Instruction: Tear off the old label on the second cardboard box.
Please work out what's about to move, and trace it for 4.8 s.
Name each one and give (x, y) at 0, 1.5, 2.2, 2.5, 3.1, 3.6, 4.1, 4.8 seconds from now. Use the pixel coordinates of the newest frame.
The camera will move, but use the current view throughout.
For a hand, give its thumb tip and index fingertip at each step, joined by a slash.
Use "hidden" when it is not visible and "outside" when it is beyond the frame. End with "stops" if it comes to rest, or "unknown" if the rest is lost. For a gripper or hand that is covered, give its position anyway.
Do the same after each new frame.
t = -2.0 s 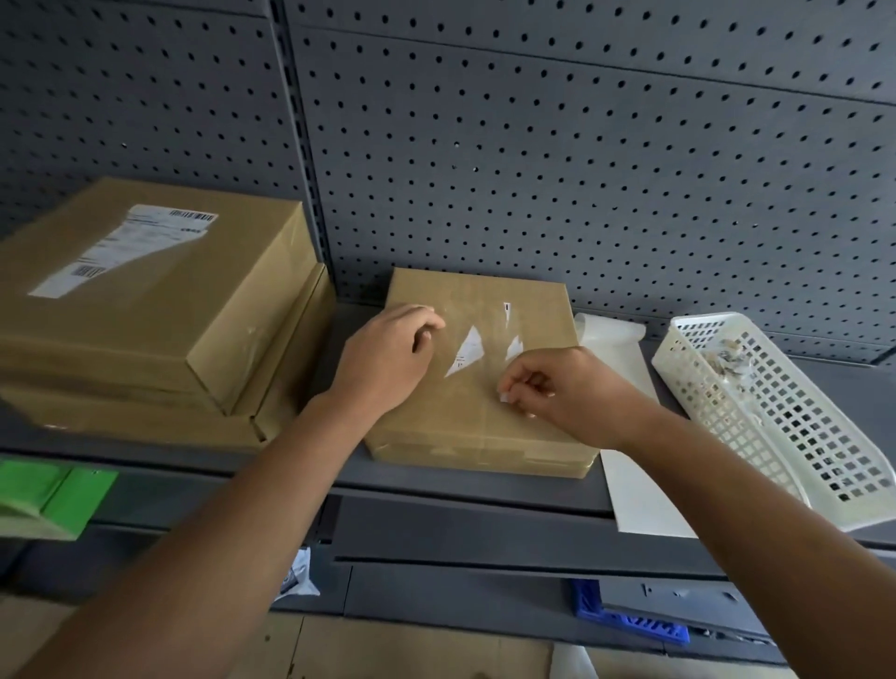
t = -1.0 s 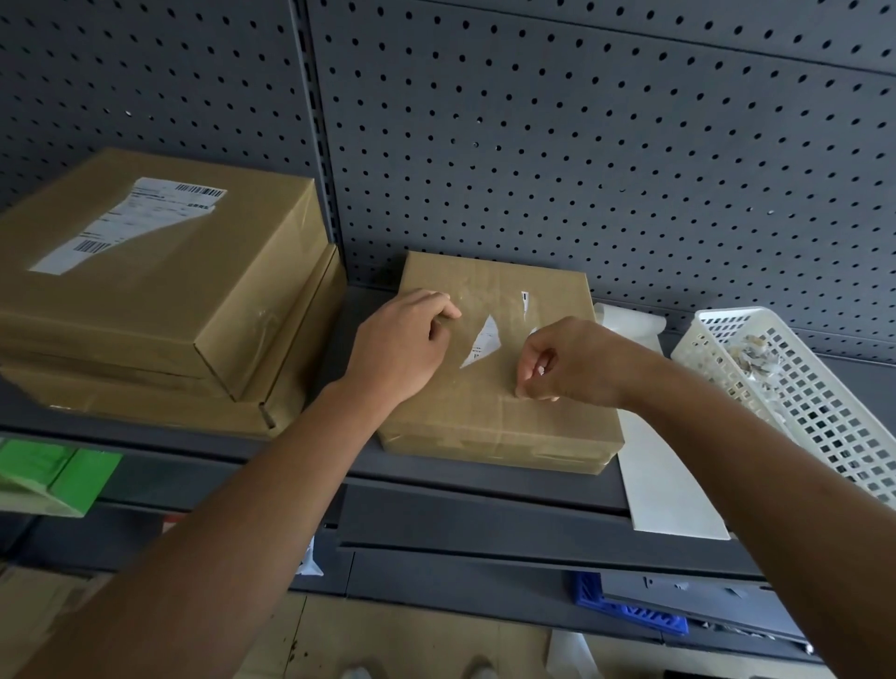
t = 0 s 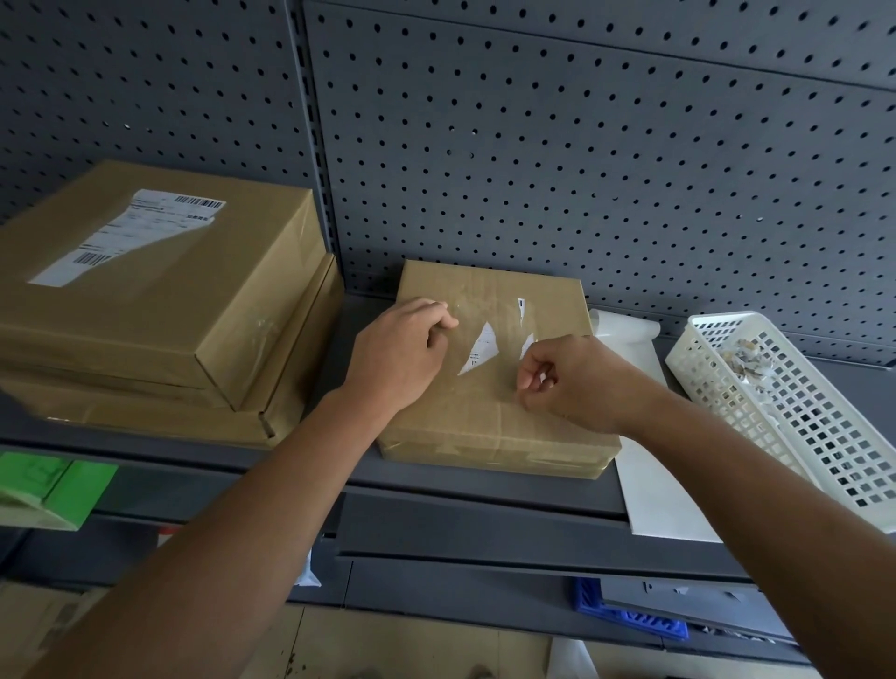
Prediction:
right hand: (524, 396)/(524, 395) (578, 316)/(570, 322) (553, 355)/(549, 359) (578, 308)/(580, 310) (554, 363)/(550, 366) (546, 372)/(551, 373) (556, 361)/(543, 368) (554, 367)/(542, 376)

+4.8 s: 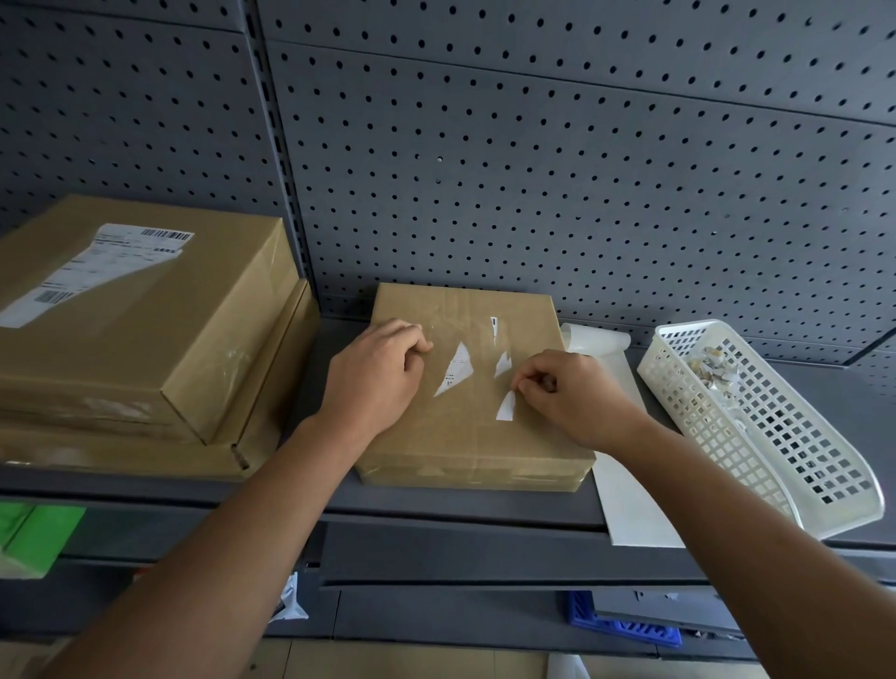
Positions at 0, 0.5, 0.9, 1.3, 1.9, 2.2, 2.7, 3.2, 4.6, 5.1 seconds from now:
small white label scrap: (507, 405) (507, 405) (507, 405) (508, 406) (508, 414) (526, 404) (639, 356) (697, 369) hidden hidden
left hand: (407, 350)/(425, 350) (407, 349)/(425, 351) (408, 348)/(425, 349) (409, 350)/(426, 352) (406, 348)/(425, 350) (404, 346)/(422, 349) (410, 350)/(429, 341) (454, 335)/(477, 337) (427, 329)/(452, 328) (428, 332)/(453, 328)
right hand: (527, 384)/(516, 394) (532, 383)/(528, 392) (522, 392)/(528, 396) (522, 387)/(518, 388) (527, 402)/(526, 414) (538, 389)/(538, 397) (651, 355)/(650, 352) (720, 366)/(716, 376) (741, 404)/(730, 405) (788, 373)/(757, 376)

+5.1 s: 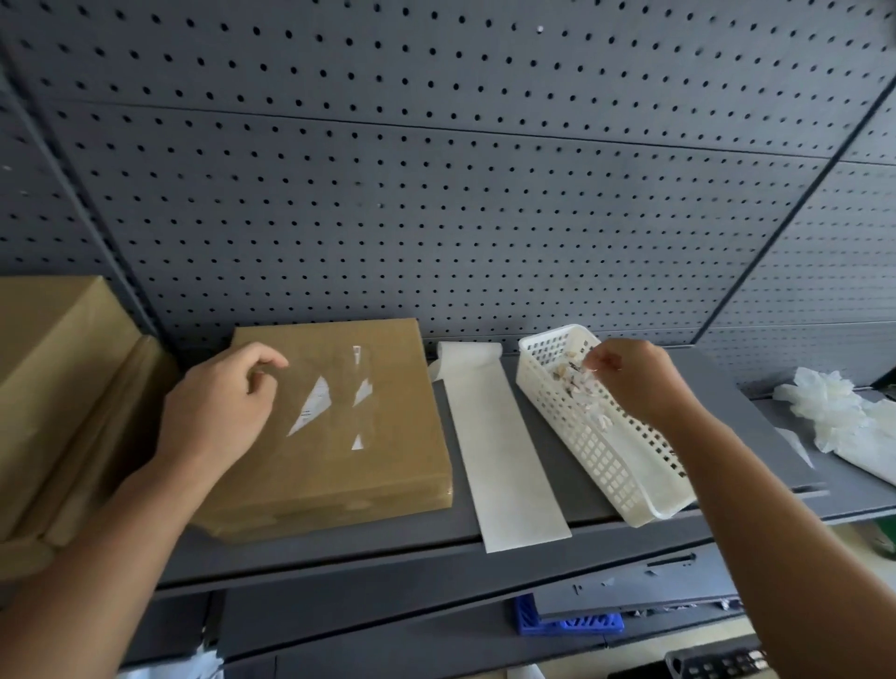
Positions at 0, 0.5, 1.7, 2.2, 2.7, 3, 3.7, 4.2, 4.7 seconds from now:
left hand: (256, 375)/(283, 368) (261, 395)/(277, 382) (243, 402)/(262, 390) stops
right hand: (605, 360)/(583, 366) (330, 402)/(318, 404) (278, 438)/(280, 429) (284, 430)/(287, 420) (277, 422)/(284, 428) (290, 414)/(299, 415) (294, 410)/(294, 418) (333, 319)/(329, 330) (313, 379)/(314, 388)

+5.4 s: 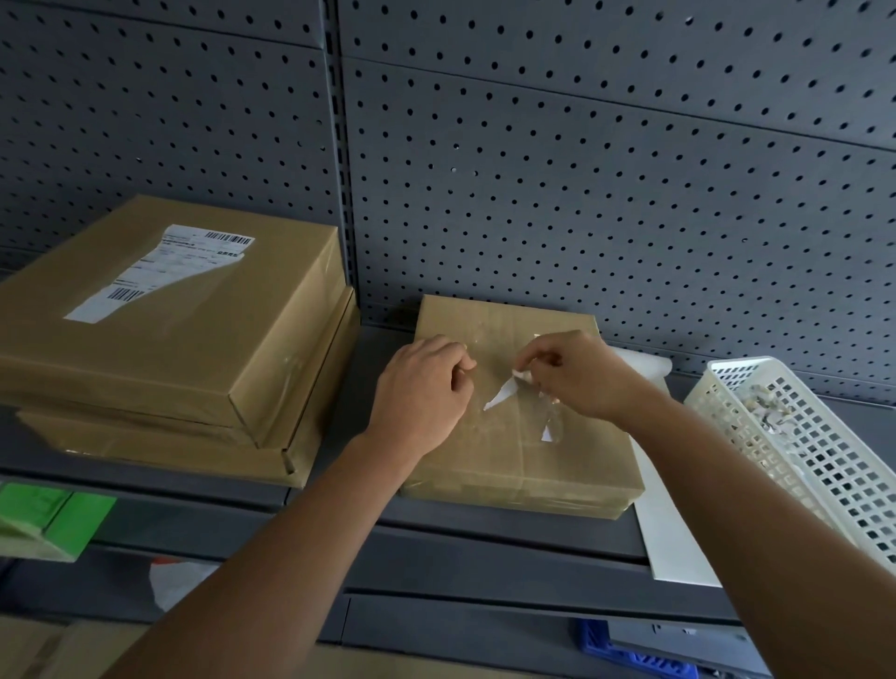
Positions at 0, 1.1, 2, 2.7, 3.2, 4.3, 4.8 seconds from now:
right hand: (543, 364)/(518, 372) (539, 360)/(529, 366) (516, 379)/(518, 377) (525, 372)/(518, 376) (526, 378)/(517, 384) (530, 372)/(516, 382) (533, 371)/(519, 379)

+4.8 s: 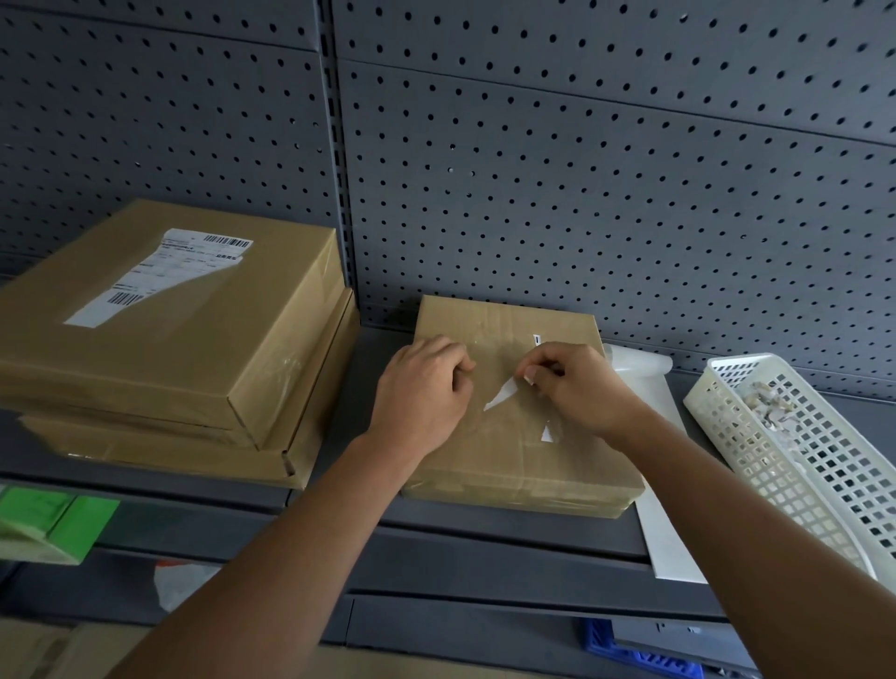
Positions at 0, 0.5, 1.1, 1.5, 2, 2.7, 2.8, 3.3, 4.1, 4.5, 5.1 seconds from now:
triangular white label scrap: (504, 392) (504, 392) (504, 392) (504, 392) (502, 392) (509, 388) (520, 378) (554, 376) hidden hidden hidden
left hand: (457, 372)/(468, 369) (457, 370)/(468, 368) (457, 372)/(468, 369) (457, 369)/(469, 368) (456, 371)/(467, 370) (456, 368)/(467, 369) (456, 369)/(467, 371) (454, 371)/(465, 373) (522, 360)/(532, 355) (515, 362)/(529, 364) (503, 356)/(520, 360)
right hand: (531, 370)/(517, 377) (530, 367)/(515, 374) (524, 374)/(514, 378) (514, 374)/(515, 372) (525, 377)/(521, 374) (525, 376)/(521, 380) (532, 370)/(529, 374) (563, 362)/(571, 369) (815, 427)/(807, 427) (778, 442)/(772, 447) (783, 454)/(781, 441)

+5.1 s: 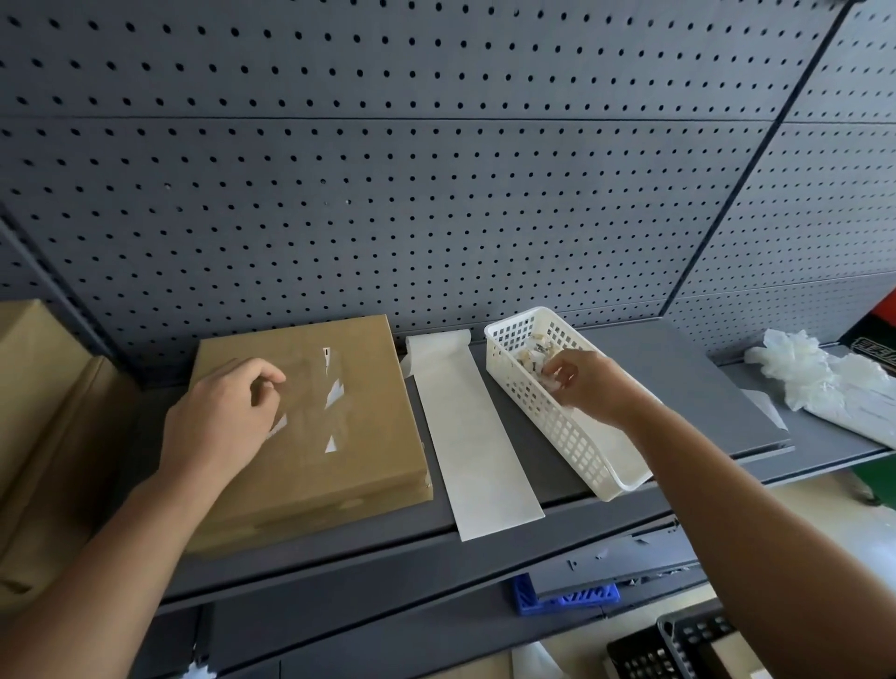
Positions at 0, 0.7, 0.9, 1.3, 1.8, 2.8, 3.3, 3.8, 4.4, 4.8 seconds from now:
left hand: (262, 383)/(281, 382) (246, 392)/(263, 386) (245, 393)/(261, 388) (242, 398)/(257, 389) (232, 403)/(253, 390) stops
right hand: (552, 391)/(549, 380) (564, 333)/(557, 340) (456, 348)/(444, 347) (265, 432)/(273, 425) (263, 443)/(273, 430) (269, 428)/(281, 419) (261, 445)/(277, 431) (275, 429)/(288, 420) (271, 435)/(284, 422) (278, 428)/(293, 415)

